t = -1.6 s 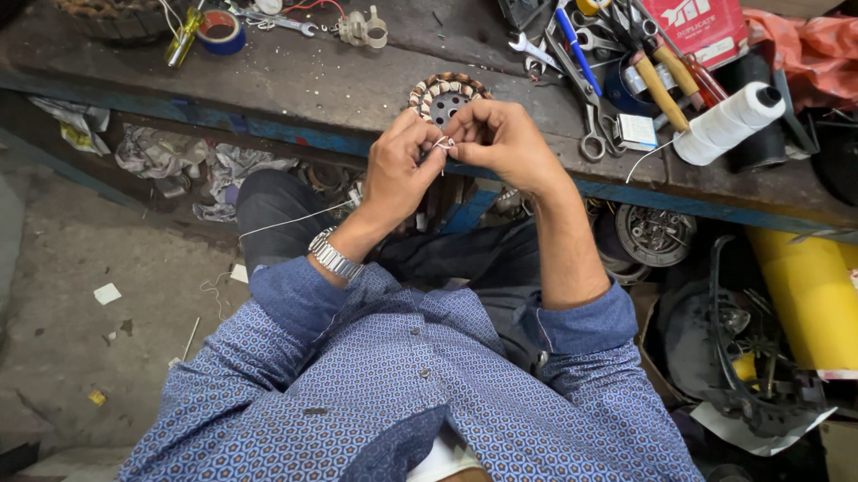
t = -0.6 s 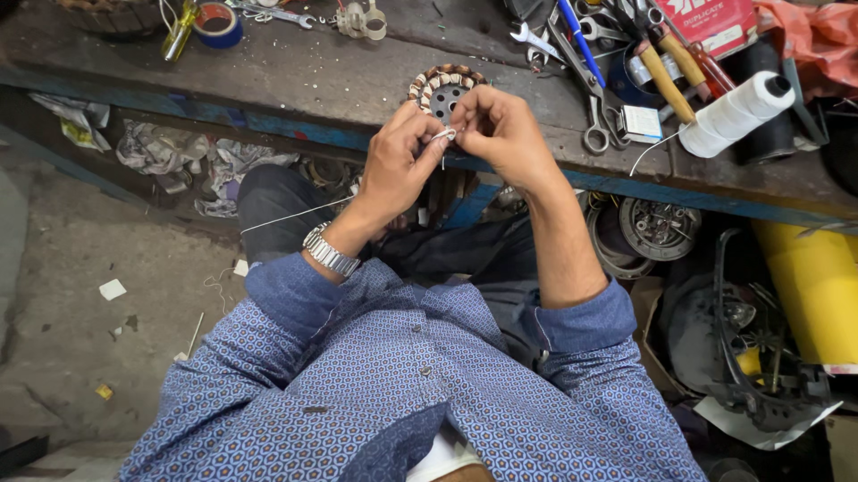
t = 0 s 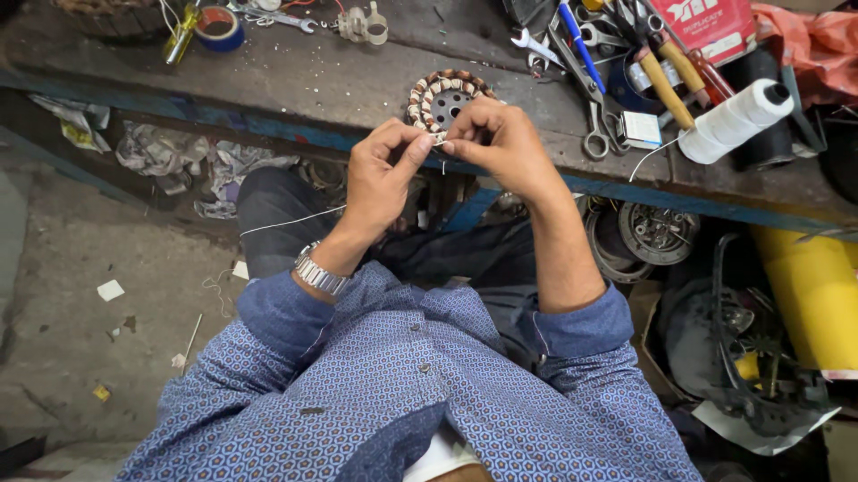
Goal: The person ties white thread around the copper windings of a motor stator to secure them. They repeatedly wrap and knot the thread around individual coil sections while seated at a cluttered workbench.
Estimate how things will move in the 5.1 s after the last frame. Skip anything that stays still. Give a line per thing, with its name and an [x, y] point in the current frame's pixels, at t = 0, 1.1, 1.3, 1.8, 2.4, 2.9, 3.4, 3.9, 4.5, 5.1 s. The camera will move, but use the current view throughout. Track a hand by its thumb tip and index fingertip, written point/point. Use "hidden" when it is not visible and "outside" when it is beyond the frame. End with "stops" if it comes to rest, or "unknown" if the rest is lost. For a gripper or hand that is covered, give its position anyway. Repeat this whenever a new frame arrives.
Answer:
motor stator with copper windings: [450, 106] [447, 107] [449, 107] [448, 106] [447, 106] [450, 107] [458, 112] [458, 89] [458, 73] [460, 86]
length of white thread: [332, 210] [337, 206] [336, 208] [349, 223] [415, 151] [334, 226] [299, 224] [289, 213] [276, 200] [269, 218]
left hand: [427, 139]/[428, 141] [448, 165]/[432, 150] [457, 166]/[434, 166] [453, 169]/[450, 180] [403, 154]/[389, 142] [444, 148]/[441, 137] [434, 151]/[433, 140] [430, 101]/[427, 92] [419, 92]/[412, 90] [413, 99]/[416, 92]
right hand: [447, 148]/[455, 142] [450, 141]/[456, 138] [449, 137]/[457, 135] [448, 137]/[457, 136] [447, 136]/[455, 135] [452, 137]/[457, 135] [444, 146]/[449, 141] [438, 98]/[445, 94] [439, 89]/[446, 86] [438, 89]/[435, 82]

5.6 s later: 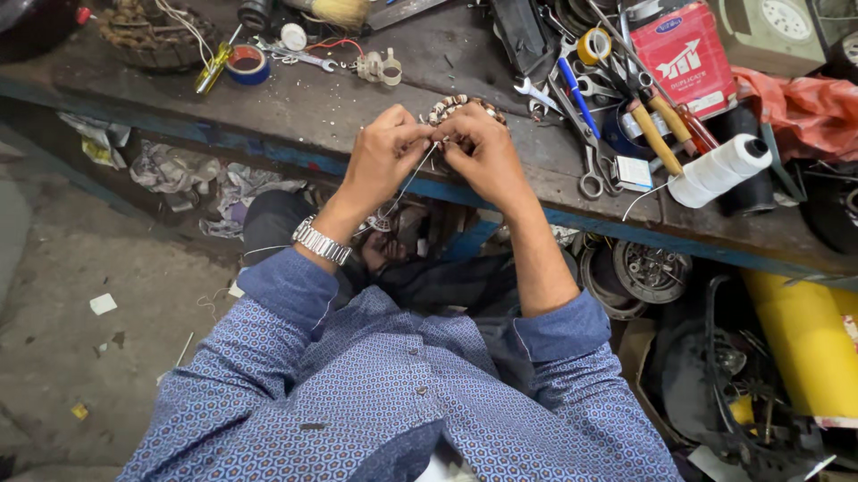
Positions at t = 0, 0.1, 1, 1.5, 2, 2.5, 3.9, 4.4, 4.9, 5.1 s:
length of white thread: [406, 185] [407, 183] [403, 189] [400, 200] [400, 200] [400, 200] [417, 150] stops
left hand: [425, 144]/[435, 128] [423, 141]/[430, 128] [429, 138]/[420, 114] [420, 140]/[410, 107] [448, 194]/[426, 115] [423, 150]/[412, 104] [464, 85]/[459, 82] [459, 91]/[453, 88] [448, 96]/[442, 94] [448, 99]/[442, 97]
right hand: [450, 146]/[439, 135] [443, 153]/[435, 138] [447, 156]/[457, 99] [443, 167]/[465, 96] [418, 152]/[481, 109] [445, 136]/[506, 134] [472, 105]/[464, 101] [479, 93]/[463, 88] [476, 100]/[476, 87] [473, 104]/[475, 87]

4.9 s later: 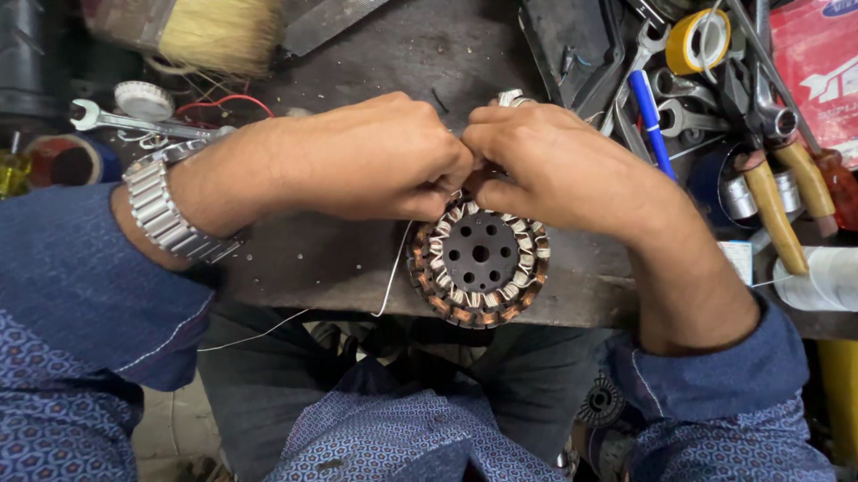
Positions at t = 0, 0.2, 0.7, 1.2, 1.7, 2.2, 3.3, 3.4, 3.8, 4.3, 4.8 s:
motor stator with copper windings: [479, 257] [481, 257] [478, 256] [479, 256] [450, 258] [423, 252] stops
length of white thread: [387, 295] [387, 295] [387, 296] [387, 296] [370, 303] [347, 304] [345, 303] [345, 301] [342, 297] stops
left hand: [435, 201]/[425, 194] [434, 208]/[425, 200] [445, 212]/[429, 183] [441, 218]/[413, 190] [440, 203]/[414, 179] [434, 187]/[445, 174] [430, 187]/[431, 174] [432, 180]/[424, 170] [454, 220]/[454, 206] [447, 228]/[453, 226] [439, 237]/[448, 232]
right hand: [483, 197]/[483, 170] [479, 203]/[482, 170] [479, 174]/[473, 170] [480, 197]/[474, 181] [493, 194]/[493, 187] [496, 192]/[474, 184] [498, 195]/[478, 184] [501, 199]/[496, 195] [492, 197]/[504, 188] [487, 192]/[477, 187] [487, 197]/[474, 189]

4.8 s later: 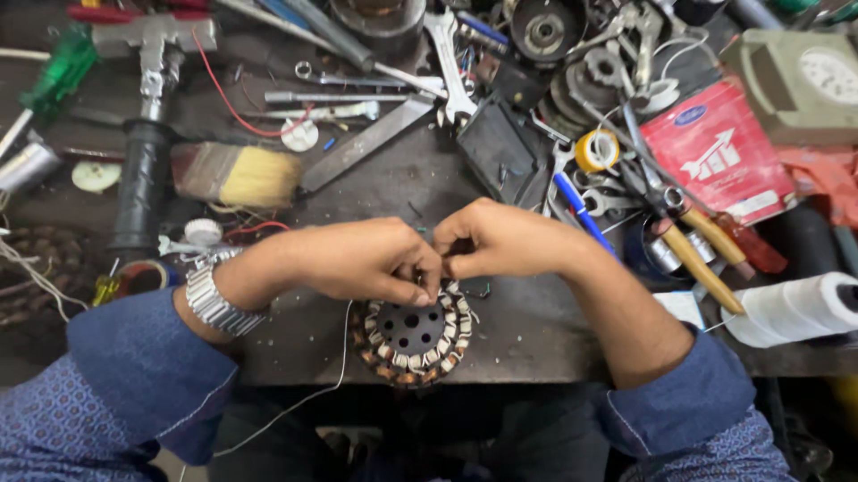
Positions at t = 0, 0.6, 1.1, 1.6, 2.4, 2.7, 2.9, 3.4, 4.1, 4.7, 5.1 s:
left hand: [419, 304]/[426, 301] [400, 308]/[398, 303] [404, 286]/[408, 284] [415, 259]/[414, 259] [441, 240]/[429, 227] [428, 264]/[419, 245] [425, 269]/[426, 252] [434, 270]/[442, 257] [425, 268]/[416, 256] [421, 278]/[412, 258] [416, 258]/[418, 247]
right hand: [453, 272]/[444, 267] [458, 266]/[443, 259] [451, 281]/[448, 273] [446, 270]/[440, 264] [440, 260]/[434, 260] [440, 261]/[435, 262] [440, 262]/[422, 254] [445, 259]/[422, 237] [442, 272]/[426, 254] [451, 265]/[444, 260] [444, 263]/[436, 256]

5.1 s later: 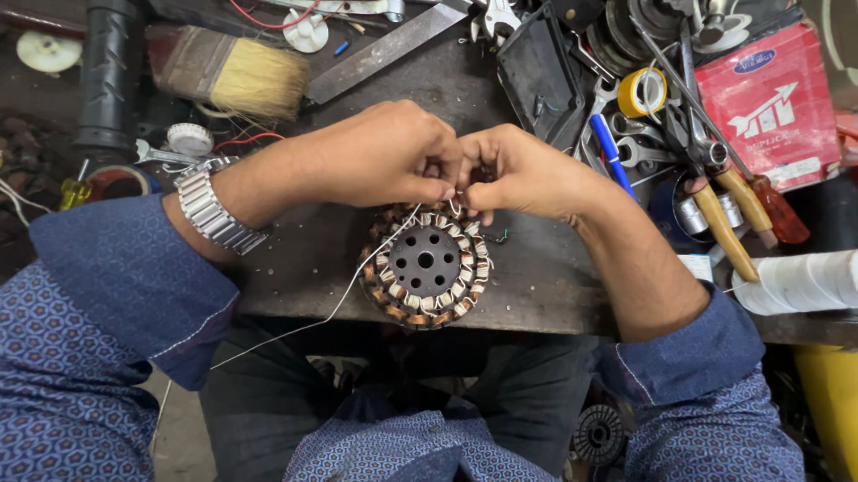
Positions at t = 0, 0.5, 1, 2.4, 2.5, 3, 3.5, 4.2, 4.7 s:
left hand: [440, 195]/[442, 183] [437, 214]/[442, 199] [434, 204]/[432, 187] [448, 200]/[448, 189] [459, 188]/[456, 175] [466, 167]/[462, 159] [445, 205]/[440, 188] [454, 202]/[449, 200] [456, 198]/[442, 195]

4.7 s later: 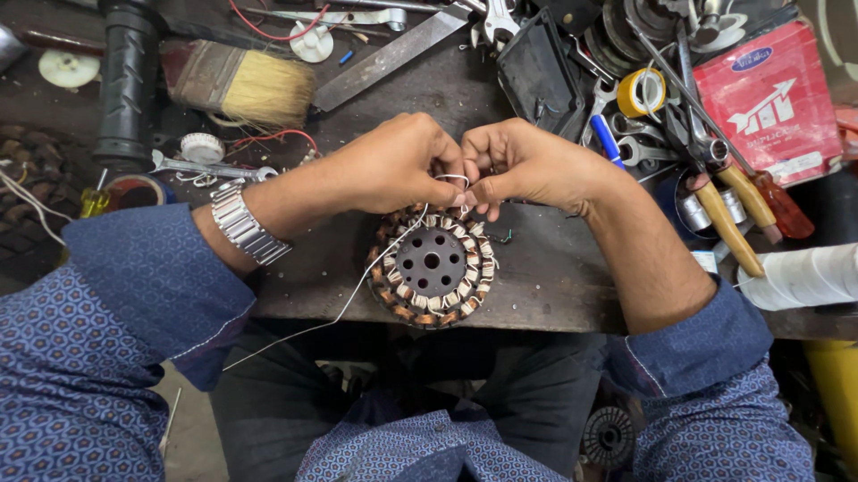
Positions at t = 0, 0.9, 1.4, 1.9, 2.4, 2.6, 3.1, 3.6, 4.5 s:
left hand: [460, 199]/[446, 196] [462, 206]/[452, 191] [453, 203]/[444, 201] [451, 208]/[450, 194] [457, 212]/[450, 197] [460, 209]/[450, 197] [464, 216]/[459, 192] [458, 202]/[451, 191] [466, 210]/[468, 187]

